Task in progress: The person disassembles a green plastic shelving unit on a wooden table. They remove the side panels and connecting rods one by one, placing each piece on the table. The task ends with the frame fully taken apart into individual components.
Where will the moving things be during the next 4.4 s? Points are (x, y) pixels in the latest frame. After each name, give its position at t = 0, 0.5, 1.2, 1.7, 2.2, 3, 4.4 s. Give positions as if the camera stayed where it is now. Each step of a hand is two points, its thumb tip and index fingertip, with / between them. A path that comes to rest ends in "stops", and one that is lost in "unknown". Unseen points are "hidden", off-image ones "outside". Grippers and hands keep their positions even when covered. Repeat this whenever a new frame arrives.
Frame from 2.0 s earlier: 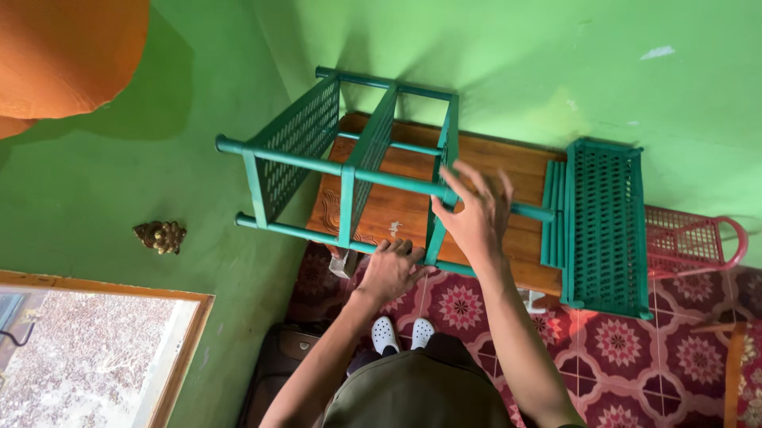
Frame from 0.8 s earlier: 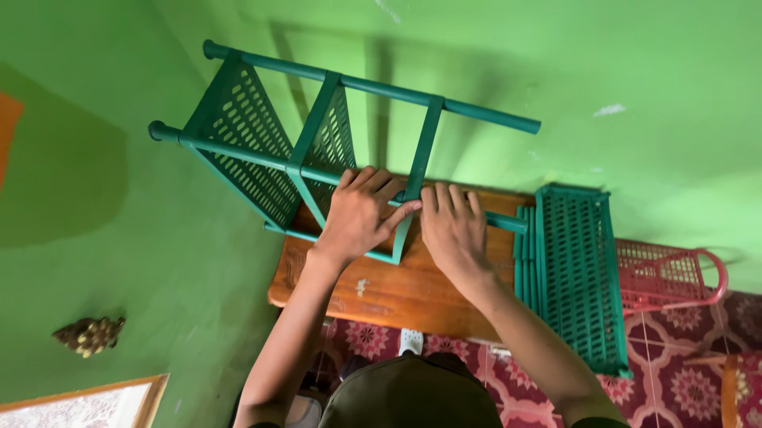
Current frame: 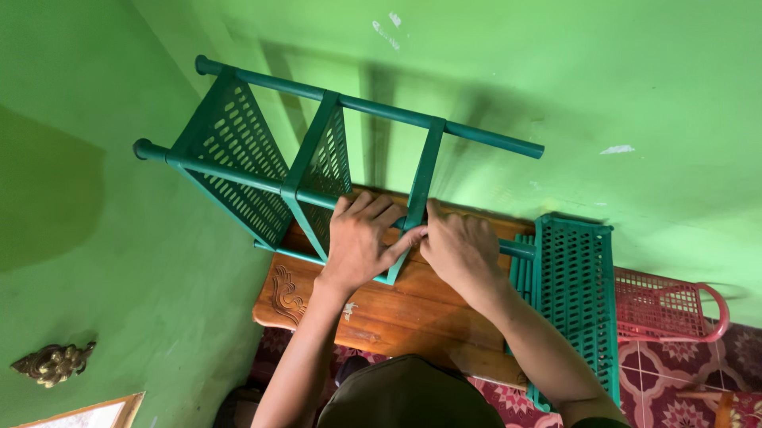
green plastic rod: (486, 243) (480, 255) (456, 320) (471, 334) (508, 322) stops
left hand: (425, 230)/(400, 217) (424, 238)/(385, 221) (444, 365)/(447, 354) (469, 366)/(464, 356) (518, 332)/(506, 322) (536, 337)/(525, 325) (434, 305)/(419, 307)
right hand: (429, 232)/(437, 210) (431, 246)/(442, 241) (472, 287)/(460, 272) (469, 334)/(473, 325) (530, 332)/(530, 324) (537, 337)/(540, 326) (447, 306)/(452, 316)

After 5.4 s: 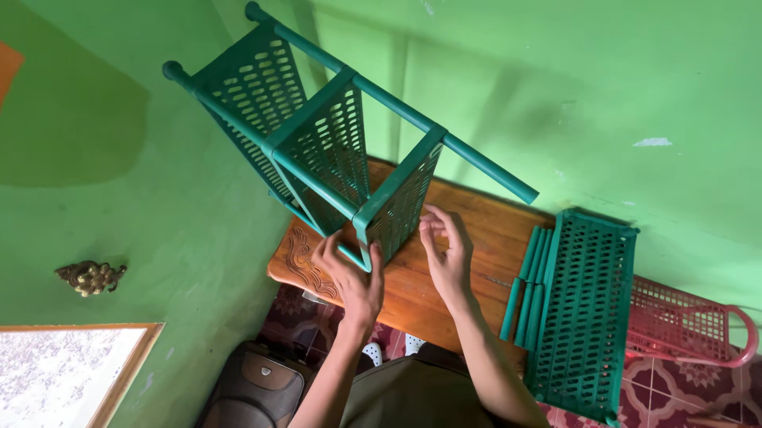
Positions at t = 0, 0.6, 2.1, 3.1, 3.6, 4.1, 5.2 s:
green plastic rod: (491, 168) (487, 175) (474, 266) (498, 325) (523, 327) (533, 330) (510, 326)
left hand: (374, 248)/(338, 238) (434, 179)/(441, 127) (457, 285)/(455, 273) (503, 327)/(493, 319) (525, 333)/(511, 321) (535, 332)/(517, 318) (374, 270)/(366, 265)
right hand: (421, 225)/(427, 206) (449, 188)/(462, 143) (475, 245)/(472, 250) (527, 346)/(526, 339) (543, 361)/(541, 352) (538, 353)/(536, 346) (402, 281)/(408, 257)

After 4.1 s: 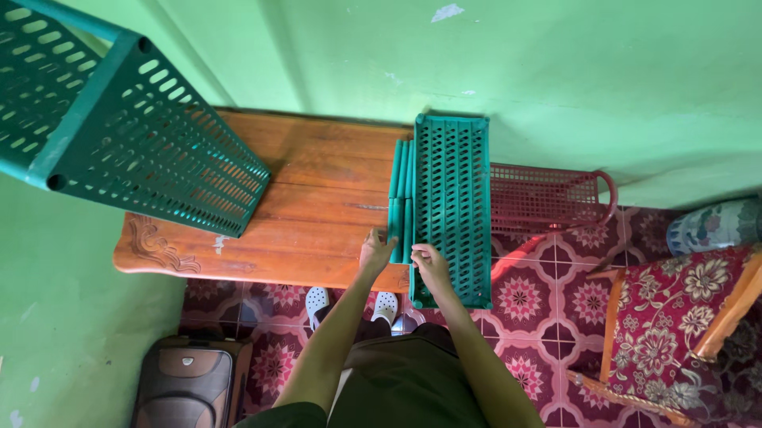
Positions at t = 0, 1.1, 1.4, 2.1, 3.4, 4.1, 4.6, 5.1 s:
green plastic shelving unit: (83, 119) (83, 119) (83, 119) (83, 119) (73, 112) (98, 124) (121, 155) (110, 202)
green plastic rod: (393, 229) (377, 223) stops
green perforated shelf panel: (161, 143) (161, 143) (161, 143) (161, 143) (159, 88) (203, 117) (211, 146) (192, 189)
left hand: (401, 232)/(386, 225) (176, 219)/(171, 217) (150, 215)/(148, 208) (89, 175)/(26, 139) (122, 153)/(87, 131) (119, 161)/(104, 187) (162, 233)/(138, 220) (29, 135)/outside
right hand: (411, 250)/(411, 245) (197, 220)/(194, 191) (44, 188)/(6, 126) (121, 140)/(91, 117) (145, 146)/(116, 133) (141, 42)/outside (161, 81)/(156, 41) (158, 149)/(131, 103)

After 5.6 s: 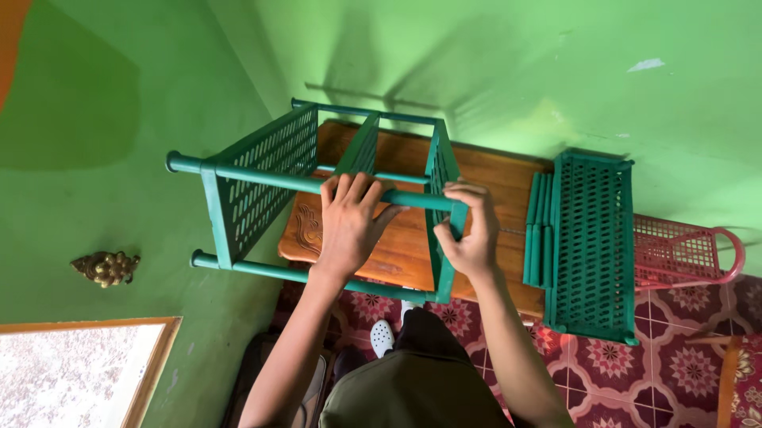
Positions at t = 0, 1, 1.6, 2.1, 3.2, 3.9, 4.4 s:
green plastic shelving unit: (339, 196) (353, 191) (349, 182) (352, 184) (349, 184) (350, 183) (372, 164)
green perforated shelf panel: (444, 202) (430, 191) (425, 183) (427, 184) (424, 190) (427, 196) (456, 191)
left hand: (405, 207)/(388, 189) (391, 278)/(385, 262) (404, 289)/(386, 255) (417, 290)/(393, 275) (394, 249)/(368, 232) (351, 214)/(344, 208) (357, 226)/(348, 228)
right hand: (445, 215)/(449, 193) (412, 278)/(419, 267) (405, 284)/(409, 273) (411, 279)/(411, 271) (400, 299)/(412, 283) (415, 225)/(423, 233) (429, 246)/(437, 241)

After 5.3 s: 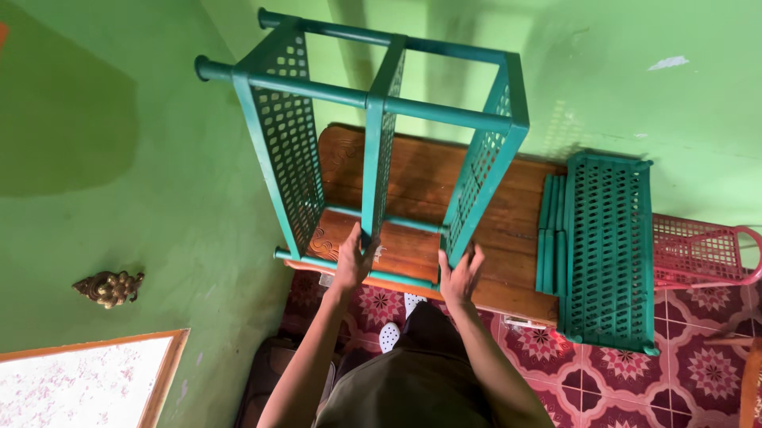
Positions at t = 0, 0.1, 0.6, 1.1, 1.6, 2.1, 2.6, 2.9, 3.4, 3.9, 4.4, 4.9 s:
green plastic shelving unit: (375, 155) (369, 149) (361, 161) (353, 164) (365, 164) (369, 156) (364, 153) (361, 146) (363, 143) (357, 150) (366, 155) (368, 172)
green perforated shelf panel: (482, 166) (477, 161) (477, 175) (469, 179) (485, 171) (493, 163) (487, 147) (489, 149) (490, 147) (480, 164) (489, 168) (480, 179)
left hand: (378, 239)/(374, 232) (374, 234)/(369, 227) (370, 246)/(365, 236) (379, 254)/(340, 242) (469, 244)/(440, 198) (482, 222)/(449, 190) (484, 214)/(427, 213) (484, 217)/(418, 218) (506, 212)/(453, 183) (382, 132)/(341, 124) (375, 135)/(358, 136) (370, 186)/(357, 204)
right hand: (440, 251)/(467, 237) (436, 245)/(465, 232) (433, 254)/(450, 245) (427, 258)/(446, 241) (454, 244)/(502, 195) (470, 225)/(482, 198) (467, 223)/(477, 187) (472, 226)/(474, 188) (475, 213)/(475, 185) (480, 156)/(498, 120) (481, 172)/(504, 117) (470, 214)/(500, 165)

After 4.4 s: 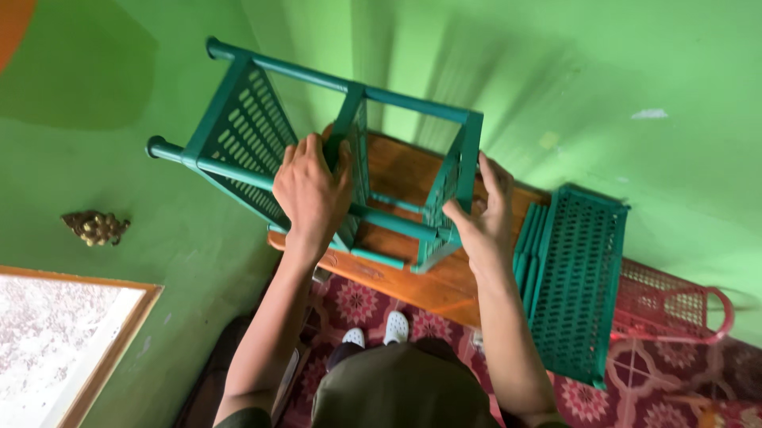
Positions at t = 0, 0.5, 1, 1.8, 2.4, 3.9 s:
green plastic shelving unit: (333, 160) (338, 177) (326, 192) (343, 192) stops
green perforated shelf panel: (451, 196) (445, 205) (421, 214) stops
left hand: (343, 143)/(328, 141) (336, 190)/(322, 205) (321, 243)/(312, 252) (325, 284)/(318, 275) (373, 303)/(357, 278) (392, 313)/(353, 308)
right hand: (444, 199)/(475, 150) (429, 237)/(466, 195) (401, 251)/(452, 216) (383, 298)/(391, 290) (381, 306)/(387, 288) (394, 313)/(396, 292)

